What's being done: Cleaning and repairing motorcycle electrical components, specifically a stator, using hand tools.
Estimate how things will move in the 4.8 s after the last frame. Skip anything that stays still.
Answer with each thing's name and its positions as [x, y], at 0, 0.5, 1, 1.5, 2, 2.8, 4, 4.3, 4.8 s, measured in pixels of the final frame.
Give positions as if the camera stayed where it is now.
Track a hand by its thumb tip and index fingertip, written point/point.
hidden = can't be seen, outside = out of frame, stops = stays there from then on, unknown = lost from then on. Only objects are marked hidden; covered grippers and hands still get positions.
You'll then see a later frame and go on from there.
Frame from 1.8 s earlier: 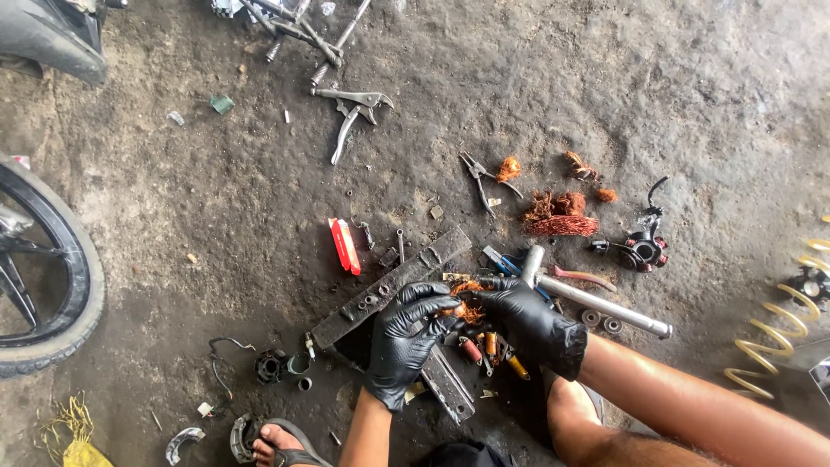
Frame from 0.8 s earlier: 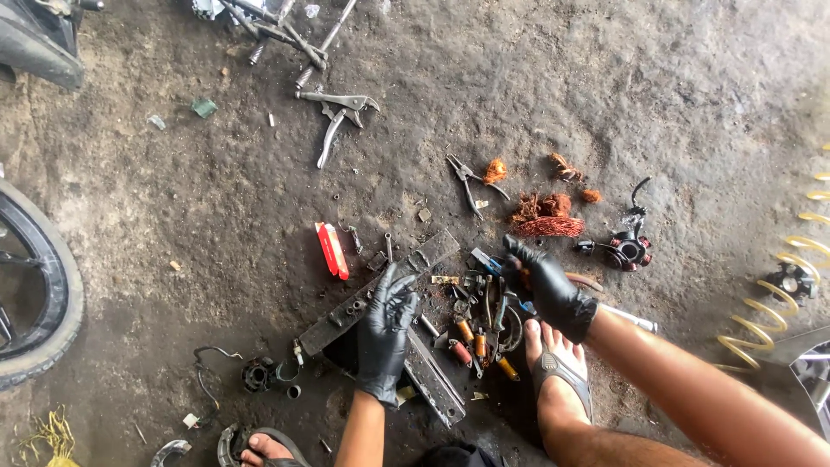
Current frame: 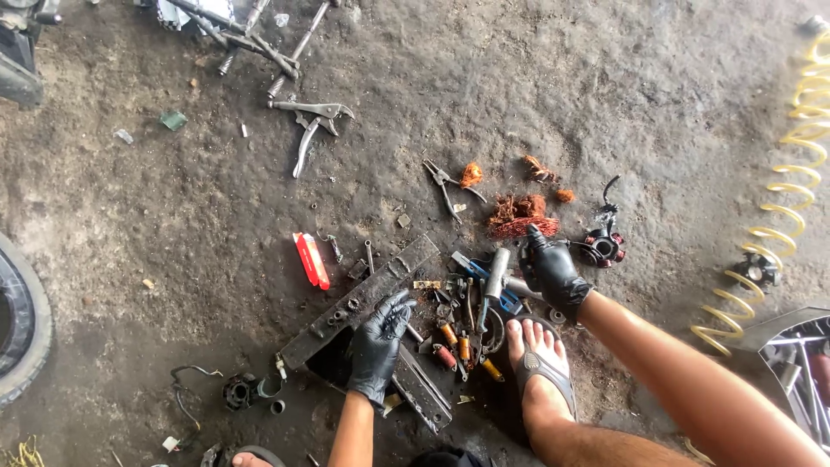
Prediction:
orange wound coil: [464, 348] [464, 348] [464, 348] [464, 348] [463, 345] [450, 338] [462, 412] stops
left hand: [405, 309]/[407, 292] [408, 308]/[410, 292] [410, 314]/[404, 292] [445, 349]/[443, 355] [461, 360]/[463, 338] [435, 340]/[439, 333] [426, 332]/[424, 316] [416, 322]/[415, 310] [403, 310]/[404, 298]
right hand: [531, 229]/[526, 263] [553, 214]/[546, 247] [589, 203]/[587, 200] [482, 303]/[479, 293] [480, 319]/[479, 315] [455, 351]/[449, 334] [445, 304]/[455, 297] [433, 318]/[431, 321] [424, 322]/[419, 314]

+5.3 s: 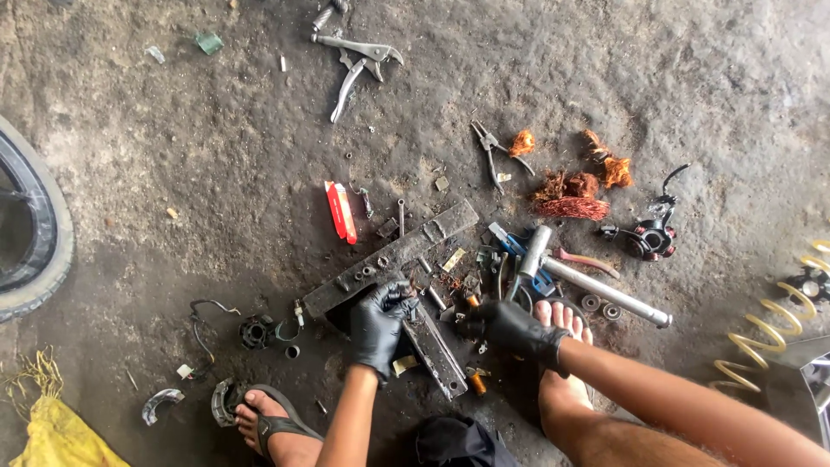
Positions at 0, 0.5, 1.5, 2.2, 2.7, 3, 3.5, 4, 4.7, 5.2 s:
silver metal hammer: [584, 280] [584, 280] [578, 277] [567, 247] [507, 291] [487, 304] [488, 304] [465, 312] [431, 324] [423, 319]
small metal core with copper remnants: [412, 289] [404, 308] [406, 316] [406, 316] [406, 316] [406, 316] [406, 316] [408, 321] hidden hidden
short steel pin: [436, 298] [436, 298] [436, 298] [410, 296] [390, 294] [393, 303] [397, 305] hidden hidden hidden
left hand: [412, 302]/[410, 283] [410, 308]/[401, 304] [515, 324]/[513, 319] [466, 295]/[472, 312] [390, 298]/[382, 275] [398, 310]/[397, 303] stops
right hand: [468, 326]/[459, 323] [462, 324]/[474, 332] [574, 286]/[565, 253] [570, 280]/[573, 272] [515, 318]/[512, 299] [495, 327]/[498, 314] [498, 329]/[502, 317] [488, 338]/[481, 319] [458, 343]/[465, 330] [458, 340]/[463, 327]

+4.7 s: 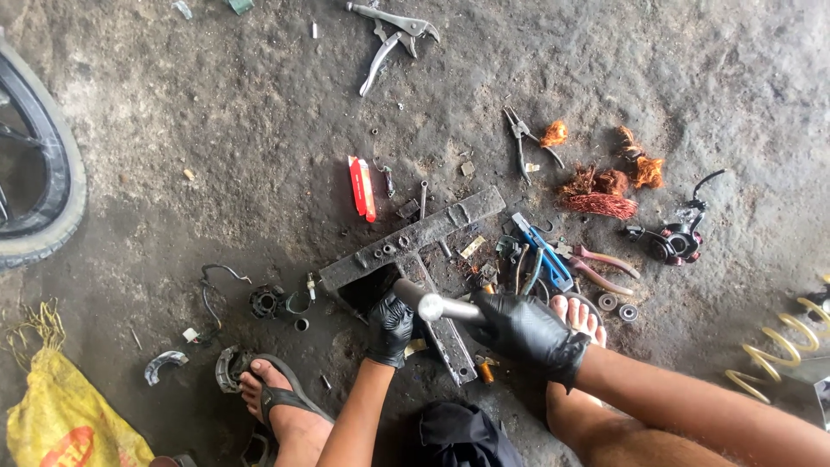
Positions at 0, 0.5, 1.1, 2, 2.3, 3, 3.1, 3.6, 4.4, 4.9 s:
silver metal hammer: [450, 307] [441, 302] [445, 303] [556, 254] [573, 257] stops
small metal core with copper remnants: hidden hidden hidden [419, 293] [418, 294] [461, 285] [464, 283] [475, 284] [489, 297] [493, 274]
left hand: [409, 300]/[414, 293] [411, 298]/[415, 288] [408, 295]/[414, 285] [431, 299]/[402, 285] [428, 298]/[404, 278] [464, 294]/[432, 258] [469, 297]/[427, 255] [483, 297]/[450, 249] [490, 309]/[498, 282] [493, 283]/[498, 282]
right hand: [475, 330]/[483, 317] [475, 326]/[481, 314] [479, 320]/[479, 314] [544, 267]/[556, 244] [499, 294]/[498, 279] [473, 290]/[467, 285] [473, 290]/[468, 285] [486, 287]/[479, 277] [495, 305]/[488, 303] [511, 293]/[504, 274]

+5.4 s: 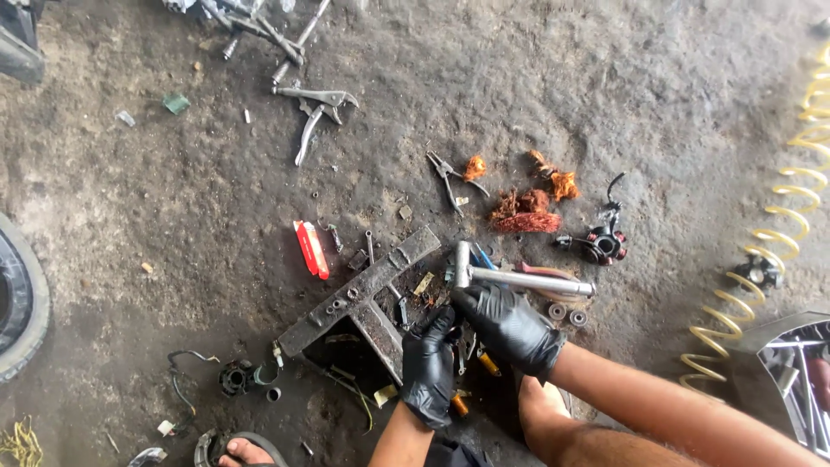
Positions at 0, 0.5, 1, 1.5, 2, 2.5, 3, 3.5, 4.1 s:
red wound coil: [443, 348] [443, 348] [443, 348] [443, 348] [439, 340] [435, 331] [431, 321] [370, 293] [370, 283]
small metal core with copper remnants: [434, 300] [434, 294] [403, 309] stops
left hand: [445, 312]/[451, 304] [424, 289]/[441, 284] [382, 291]/[389, 281] [399, 302]/[397, 284] [460, 359]/[465, 358] [437, 341]/[440, 337] [435, 332]/[428, 309] [377, 298]/[367, 284] [373, 291]/[362, 271]
right hand: [470, 311]/[457, 303] [483, 295]/[478, 284] [555, 240]/[555, 233] [490, 314]/[487, 306] [479, 334]/[476, 327] [480, 335]/[474, 324] [457, 325]/[449, 311] [454, 327]/[445, 315] [465, 324]/[456, 315]

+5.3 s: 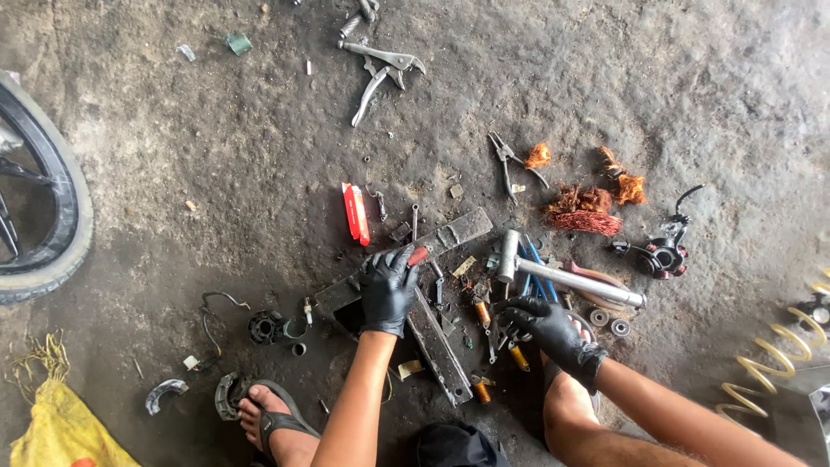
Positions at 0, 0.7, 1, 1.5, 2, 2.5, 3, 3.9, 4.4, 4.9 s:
red wound coil: [418, 256] [468, 319] [465, 319] [462, 325] [462, 326] [459, 323] [455, 316] [460, 314] [466, 313] [469, 316]
left hand: [416, 267]/[410, 248] [458, 327]/[453, 305] [453, 325]/[445, 307] [445, 324]/[450, 298] [443, 320]/[451, 301] [433, 316]/[445, 291] [433, 314]/[439, 282] [436, 317]/[434, 301] [454, 321]/[438, 295] [456, 332]/[439, 298]
right hand: [509, 315]/[501, 309] [483, 325]/[471, 315] [481, 328]/[471, 326] [475, 342]/[466, 328] [477, 342]/[468, 332] [477, 340]/[469, 331] [479, 338]/[468, 328] [479, 335]/[469, 319] [486, 320]/[471, 319] [488, 317]/[471, 323]

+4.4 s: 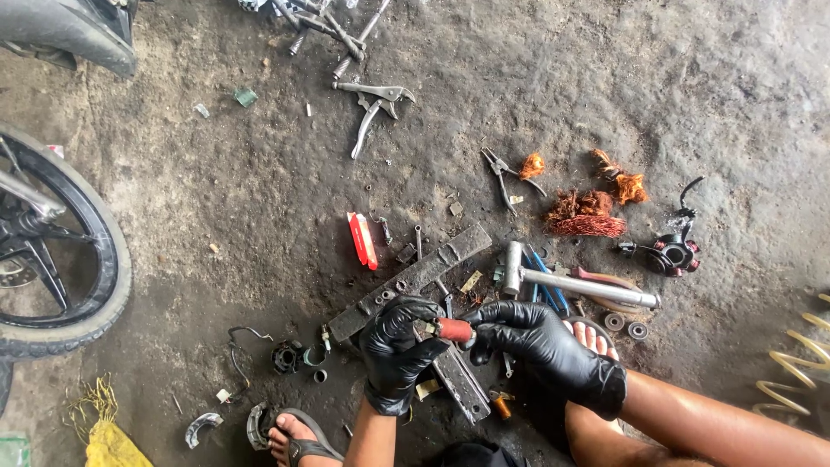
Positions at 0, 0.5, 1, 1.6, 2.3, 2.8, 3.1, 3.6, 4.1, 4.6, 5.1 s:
red wound coil: [454, 330] [458, 333] [464, 339] [472, 321] [467, 325] [470, 325] [467, 328] [462, 333] [457, 331] [455, 329] [456, 324]
left hand: [450, 338]/[432, 314] [451, 349]/[434, 317] [471, 354]/[446, 327] [471, 343]/[457, 311] [444, 338]/[412, 285] [446, 336]/[411, 288] [443, 338]/[410, 290] [436, 331]/[412, 285] [429, 322]/[411, 281] [429, 324]/[416, 287] [427, 317]/[415, 288]
right hand: [483, 334]/[470, 334] [485, 331]/[471, 338] [479, 343]/[474, 357] [483, 323]/[466, 307] [477, 340]/[474, 326] [478, 340]/[475, 325] [476, 344]/[472, 329] [477, 354]/[474, 336] [485, 353]/[472, 337] [480, 345]/[469, 339] [483, 339]/[462, 327]

